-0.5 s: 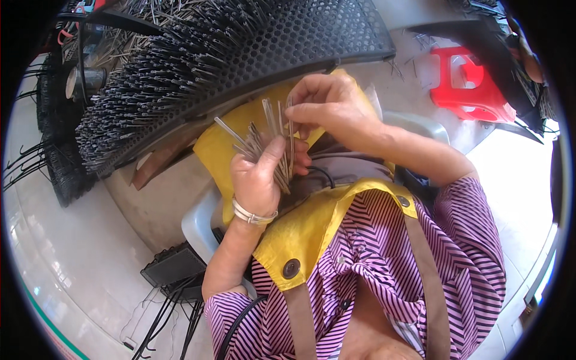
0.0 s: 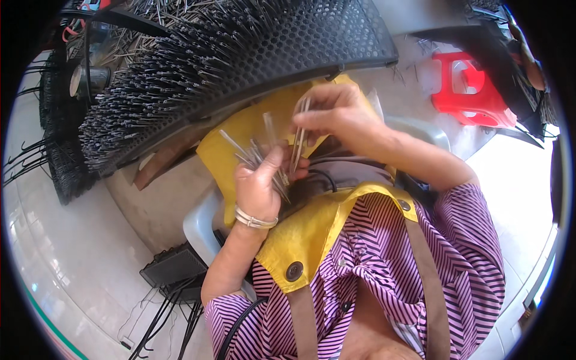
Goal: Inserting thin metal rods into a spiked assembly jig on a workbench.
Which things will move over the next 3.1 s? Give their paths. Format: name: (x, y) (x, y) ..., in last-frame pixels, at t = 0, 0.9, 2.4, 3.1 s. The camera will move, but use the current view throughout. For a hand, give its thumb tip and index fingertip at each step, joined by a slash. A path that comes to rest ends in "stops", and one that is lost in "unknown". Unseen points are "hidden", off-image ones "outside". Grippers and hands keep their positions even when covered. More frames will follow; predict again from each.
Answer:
bundle of thin metal rods: (265, 164) (274, 175) (269, 175) (259, 175)
small bunch of thin metal rods: (300, 135) (250, 39) hidden hidden
left hand: (277, 149)/(285, 147) (286, 171)/(296, 166) (277, 164)/(286, 155) (269, 166)/(280, 153)
right hand: (297, 115)/(295, 114) (261, 22)/(253, 17) (220, 18)/(227, 11) (263, 144)/(272, 138)

